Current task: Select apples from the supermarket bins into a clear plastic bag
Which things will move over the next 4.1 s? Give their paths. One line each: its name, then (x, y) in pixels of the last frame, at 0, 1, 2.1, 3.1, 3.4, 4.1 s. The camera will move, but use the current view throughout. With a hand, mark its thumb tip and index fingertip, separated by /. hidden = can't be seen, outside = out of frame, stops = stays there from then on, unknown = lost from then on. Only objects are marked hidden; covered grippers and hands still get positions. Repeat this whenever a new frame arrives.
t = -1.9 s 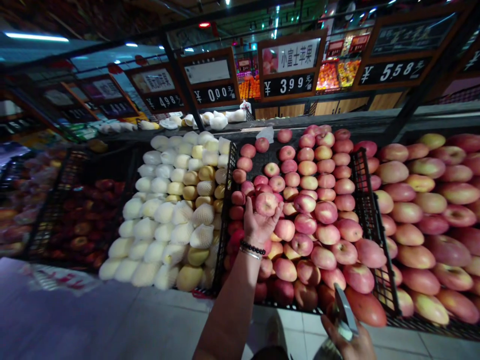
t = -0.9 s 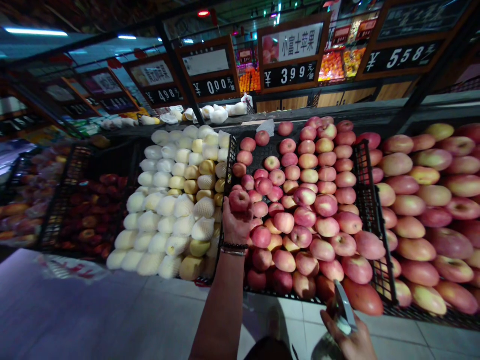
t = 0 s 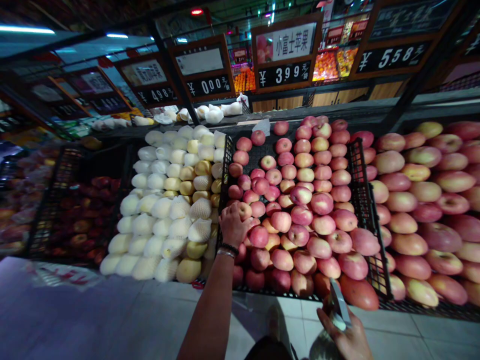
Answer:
yellow-pink apple: (281, 221) (271, 208) (258, 206) (271, 200) (270, 200) hidden
pink-red apple: (301, 195) (301, 195) (301, 195) (301, 195) (302, 193) (288, 191)
left hand: (252, 218)/(241, 205) (268, 209)/(272, 205) (248, 202)/(257, 203) (277, 200)/(267, 196) (312, 204)/(309, 188) (281, 181)/(289, 181)

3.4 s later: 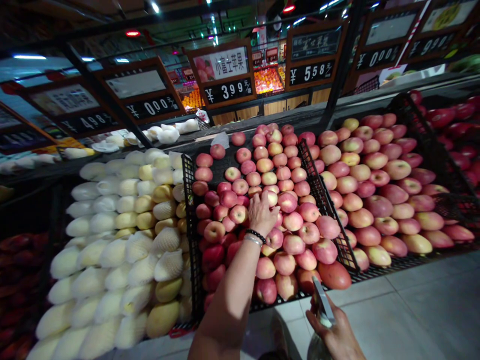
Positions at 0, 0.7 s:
pink-red apple: (269, 199) (254, 201)
left hand: (278, 208)/(272, 194) (244, 194)/(251, 192)

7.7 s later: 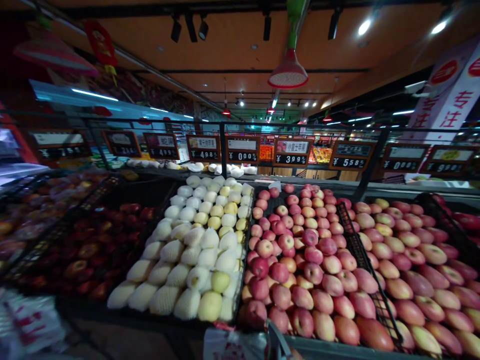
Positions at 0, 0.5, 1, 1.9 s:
clear spray bottle: (276, 348) outside outside outside
right hand: (273, 321)/(275, 313) outside outside (266, 338)/(270, 335)

